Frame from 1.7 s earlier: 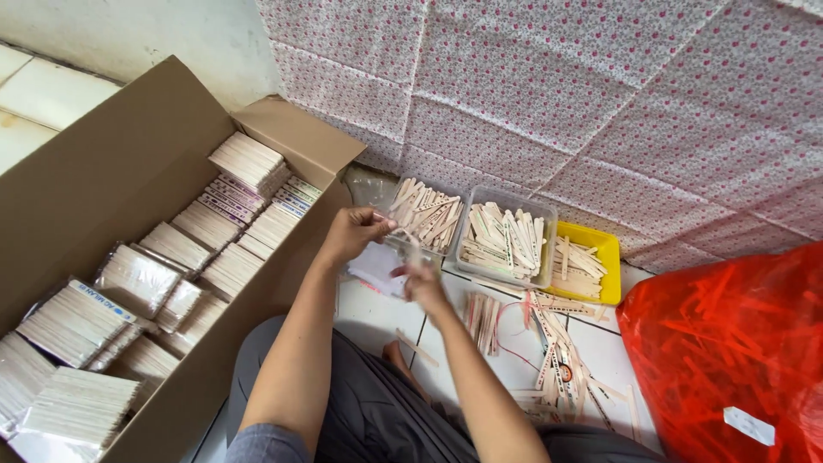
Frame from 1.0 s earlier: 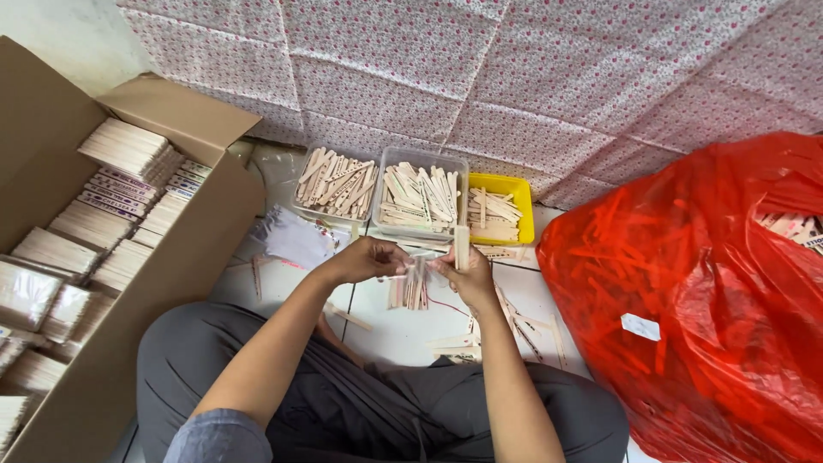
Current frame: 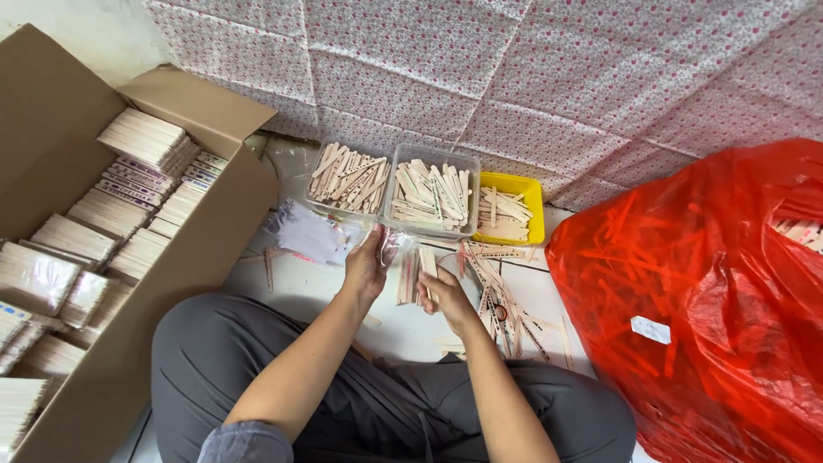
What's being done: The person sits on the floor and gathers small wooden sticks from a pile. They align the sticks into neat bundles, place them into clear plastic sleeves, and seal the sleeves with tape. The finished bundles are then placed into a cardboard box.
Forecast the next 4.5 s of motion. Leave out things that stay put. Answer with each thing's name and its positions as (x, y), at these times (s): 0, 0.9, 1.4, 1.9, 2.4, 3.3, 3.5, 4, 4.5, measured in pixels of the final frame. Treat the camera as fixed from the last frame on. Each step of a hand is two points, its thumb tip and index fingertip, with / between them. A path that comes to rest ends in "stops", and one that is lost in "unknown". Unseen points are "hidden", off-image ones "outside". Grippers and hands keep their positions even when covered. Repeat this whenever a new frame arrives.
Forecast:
clear plastic sleeve: (397, 247) (411, 254) (411, 253) (413, 256) (393, 253) (394, 272) (399, 270) (402, 269) hidden
bundle of plain wooden sticks: (428, 266) (418, 274) (392, 255) (388, 250) (366, 246) (381, 262) (387, 263) (394, 259) hidden
bundle of printed wooden sticks: hidden hidden hidden hidden (431, 279) (456, 263) (451, 265) (453, 264) (435, 262)
left hand: (377, 227)/(381, 229) (424, 253)/(422, 239) (421, 247)/(417, 237) (414, 247)/(414, 253) (372, 227)/(376, 229) (399, 263)/(389, 268) (399, 266)/(386, 269) (405, 262)/(387, 251) (430, 261)/(427, 251)
right hand: (421, 273)/(421, 281) (414, 299)/(420, 272) (407, 279)/(412, 256) (406, 276)/(408, 261) (422, 275)/(417, 268) (454, 273)/(454, 268) (449, 274)/(451, 268) (456, 274)/(456, 269) (436, 271)/(434, 265)

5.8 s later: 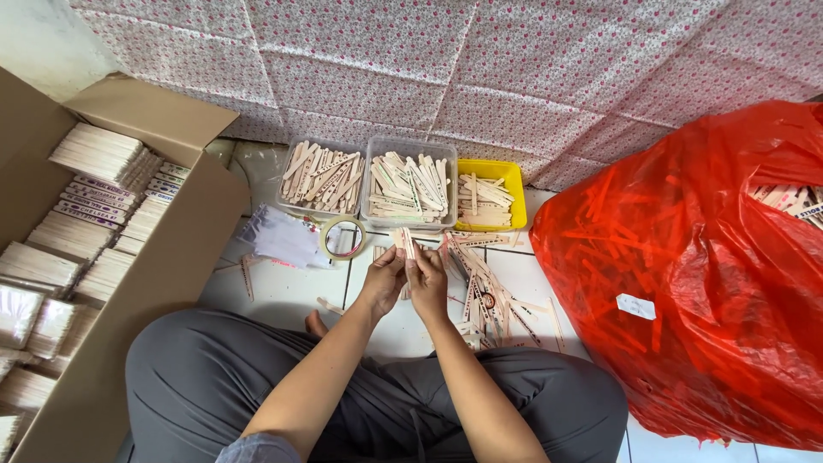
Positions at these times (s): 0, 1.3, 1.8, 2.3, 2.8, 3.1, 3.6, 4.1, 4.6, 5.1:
bundle of plain wooden sticks: hidden hidden hidden hidden hidden hidden hidden (378, 271) (379, 263) (373, 241)
bundle of printed wooden sticks: (405, 247) (400, 248) (403, 251) (394, 249) (394, 254) (394, 252) (393, 258) (405, 262) (396, 275) (416, 247)
left hand: (403, 249)/(406, 243) (398, 246)/(396, 239) (404, 250)/(403, 243) (397, 240)/(401, 238) (392, 237)/(393, 233) (392, 236)/(394, 231) (385, 235)/(387, 226) (366, 259)/(363, 254) (384, 273)/(374, 269) (384, 237)/(384, 242)
right hand: (410, 262)/(412, 244) (401, 265)/(407, 241) (400, 271)/(408, 248) (400, 268)/(400, 244) (402, 271)/(402, 251) (398, 272)/(399, 246) (397, 274)/(397, 248) (407, 277)/(406, 257) (401, 286)/(402, 271) (425, 264)/(428, 243)

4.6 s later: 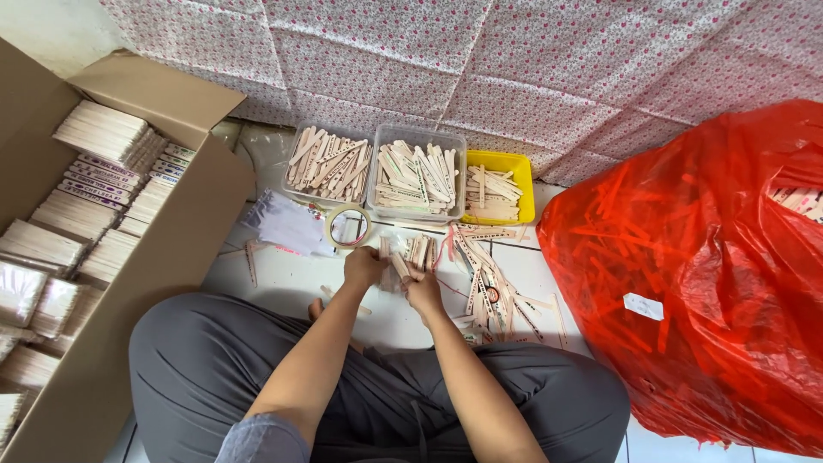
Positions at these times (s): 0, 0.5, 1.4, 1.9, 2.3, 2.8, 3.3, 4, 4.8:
clear plastic sleeve: (388, 261) (388, 251) (408, 240) (413, 251) (401, 247) (394, 252) (401, 271) (385, 254) (378, 243)
bundle of plain wooden sticks: (385, 253) (379, 231) (388, 229) (399, 242) (384, 239) (377, 246) (392, 264) (382, 255) (377, 242)
bundle of printed wooden sticks: (401, 266) (422, 239) (408, 248) (411, 245) (395, 239) (386, 245) (399, 262) (388, 256) (388, 246)
thick bundle of wooden sticks: (422, 253) (422, 253) (422, 253) (422, 253) (422, 253) (422, 253) hidden hidden (431, 239)
left hand: (389, 263)/(379, 260) (391, 228)/(390, 232) (408, 229)/(406, 222) (416, 242)/(416, 237) (403, 229)/(402, 228) (392, 241)/(388, 242) (403, 278)/(397, 262) (389, 270)/(380, 250) (401, 255)/(400, 240)
right hand: (406, 277)/(407, 263) (431, 256)/(435, 235) (419, 256)/(409, 235) (407, 276)/(413, 238) (396, 270)/(392, 268) (410, 260)/(412, 272) (399, 244)/(403, 254) (390, 241)/(390, 245) (430, 263)/(438, 252)

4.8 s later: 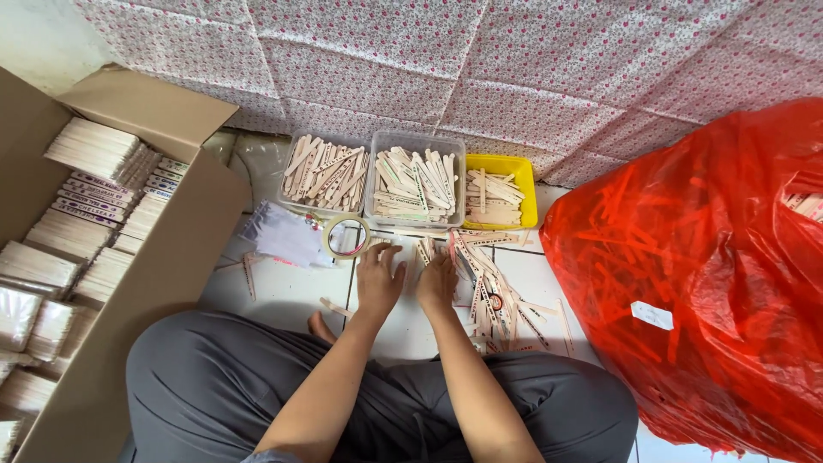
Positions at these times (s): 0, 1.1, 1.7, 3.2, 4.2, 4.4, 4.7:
thick bundle of wooden sticks: (428, 252) (405, 247) (425, 239) (394, 249) (385, 252) stops
left hand: (401, 263)/(399, 248) (401, 247)/(405, 237) (383, 247)/(394, 235) (401, 243)/(412, 241) (388, 242)/(395, 240) (389, 239)/(396, 236) (401, 241)/(406, 237)
right hand: (430, 270)/(438, 258) (417, 258)/(416, 238) (427, 252)/(430, 233) (410, 258)/(406, 251) (394, 259)/(388, 261) (423, 249)/(412, 240) (402, 264)/(398, 246)

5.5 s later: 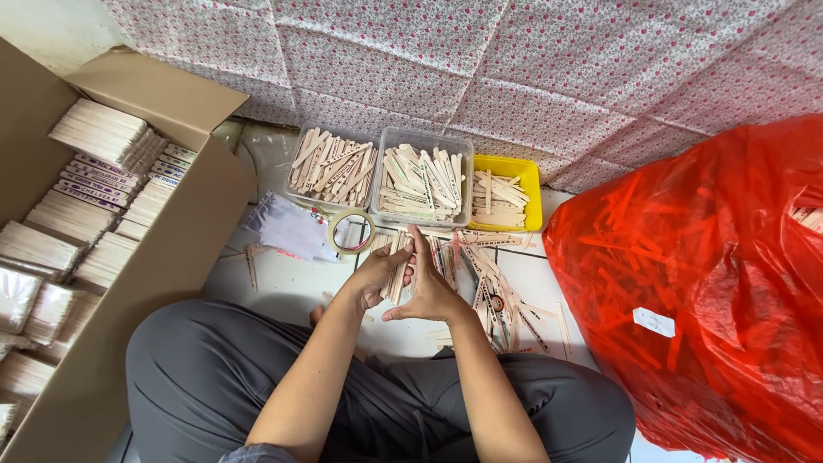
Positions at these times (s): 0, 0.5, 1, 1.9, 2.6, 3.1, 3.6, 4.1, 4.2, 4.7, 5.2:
thick bundle of wooden sticks: (399, 264) (402, 267) (395, 244) (401, 250) (405, 247) (412, 245) (409, 247) (412, 246) (411, 245) (411, 257) (399, 263)
left hand: (408, 246)/(409, 253) (409, 238)/(419, 255) (395, 233)/(408, 237) (388, 238)/(392, 233) (397, 241)/(396, 234) (407, 242)/(402, 224) (397, 234)/(390, 222) (411, 245)/(405, 230) (410, 245)/(405, 232) (408, 242)/(407, 234) (410, 233)/(419, 242)
right hand: (380, 325)/(412, 227) (386, 312)/(417, 226) (400, 263)/(406, 233) (412, 256)/(410, 240) (414, 256)/(413, 239) (418, 253)/(419, 236) (417, 251)/(414, 238) (414, 255)/(412, 238) (413, 256)/(411, 240) (415, 259)/(417, 242) (396, 284)/(431, 230)

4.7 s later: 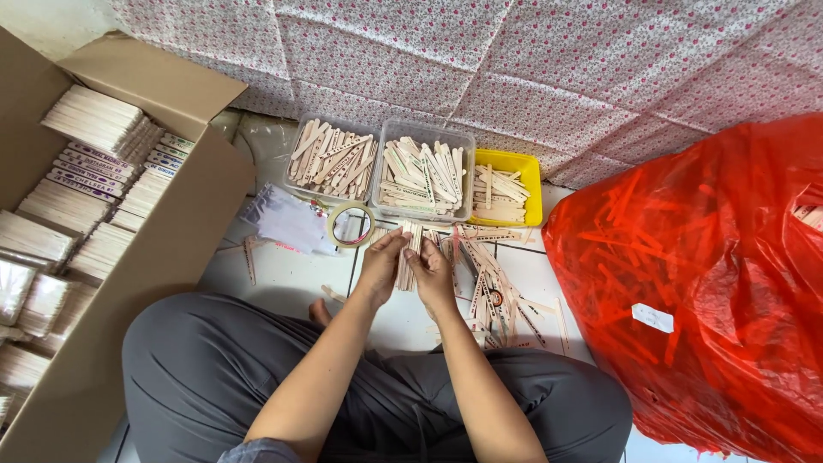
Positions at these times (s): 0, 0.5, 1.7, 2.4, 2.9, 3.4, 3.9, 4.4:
thick bundle of wooden sticks: (410, 251) (399, 256) (403, 264) (394, 242) (391, 251) (385, 244) (400, 237) (423, 253)
left hand: (407, 235)/(406, 228) (410, 226)/(419, 235) (420, 251)/(428, 248) (409, 232)/(413, 227) (382, 220)/(392, 227) (373, 215)/(390, 223) (409, 233)/(418, 241) (439, 240)/(440, 247)
right hand: (414, 253)/(416, 235) (395, 277)/(431, 224) (386, 304)/(432, 221) (393, 268)/(397, 267) (393, 272)/(395, 275) (389, 272)/(393, 268) (411, 262)/(412, 262) (438, 243)/(433, 243)

